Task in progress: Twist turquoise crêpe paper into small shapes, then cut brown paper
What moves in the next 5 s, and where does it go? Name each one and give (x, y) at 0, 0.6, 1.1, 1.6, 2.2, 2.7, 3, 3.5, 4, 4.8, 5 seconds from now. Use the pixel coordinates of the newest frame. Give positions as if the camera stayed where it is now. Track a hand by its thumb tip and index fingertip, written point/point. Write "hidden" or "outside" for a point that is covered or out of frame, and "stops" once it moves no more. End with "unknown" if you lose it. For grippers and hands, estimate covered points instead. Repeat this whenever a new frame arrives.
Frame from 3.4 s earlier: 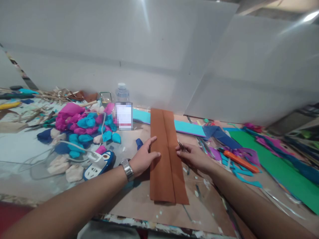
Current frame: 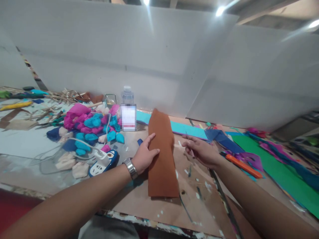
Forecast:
brown crêpe paper sheet: (161, 154) (165, 152) (159, 151) (161, 150) (162, 150) (171, 151) (168, 154) (162, 152) stops
pink-handled thread snips: (190, 148) (193, 158) (193, 173) (198, 215) (190, 198) (191, 193) (196, 201) (199, 210) (202, 212) (202, 204) (202, 205)
left hand: (160, 149)/(156, 134) (162, 151)/(155, 129) (159, 150)/(151, 133) (158, 145)/(149, 129) (158, 143)/(139, 127) (162, 144)/(162, 140) (162, 155)/(167, 155) (157, 151)/(165, 147) stops
right hand: (183, 141)/(182, 138) (186, 153)/(181, 154) (193, 163)/(183, 167) (192, 208)/(188, 213) (180, 187)/(179, 193) (191, 188)/(189, 197) (195, 200)/(185, 200) (203, 221)/(193, 221) (209, 222)/(196, 223) (200, 199)/(195, 210) (200, 199)/(196, 210)

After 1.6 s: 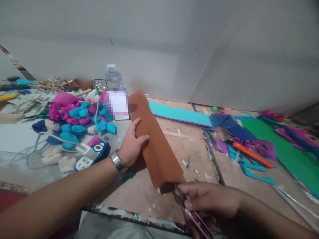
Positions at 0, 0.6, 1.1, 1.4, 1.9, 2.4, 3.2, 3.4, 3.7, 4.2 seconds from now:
brown crêpe paper sheet: (155, 141) (155, 141) (164, 142) (161, 146) (155, 144) (154, 143) (155, 144) stops
pink-handled thread snips: (192, 214) (185, 193) (185, 189) (189, 200) (192, 211) (196, 212) (196, 205) stops
left hand: (150, 135)/(141, 118) (150, 133)/(130, 115) (154, 135)/(155, 129) (155, 147)/(162, 145) (148, 143)/(159, 137) (148, 142)/(158, 138) stops
right hand: (184, 207)/(181, 210) (174, 182)/(173, 187) (185, 185)/(184, 192) (188, 201)/(178, 196) (195, 227)/(185, 221) (202, 228)/(188, 222) (194, 200)/(188, 210) (194, 200)/(189, 210) (193, 199)/(190, 208) (193, 198)/(190, 206)

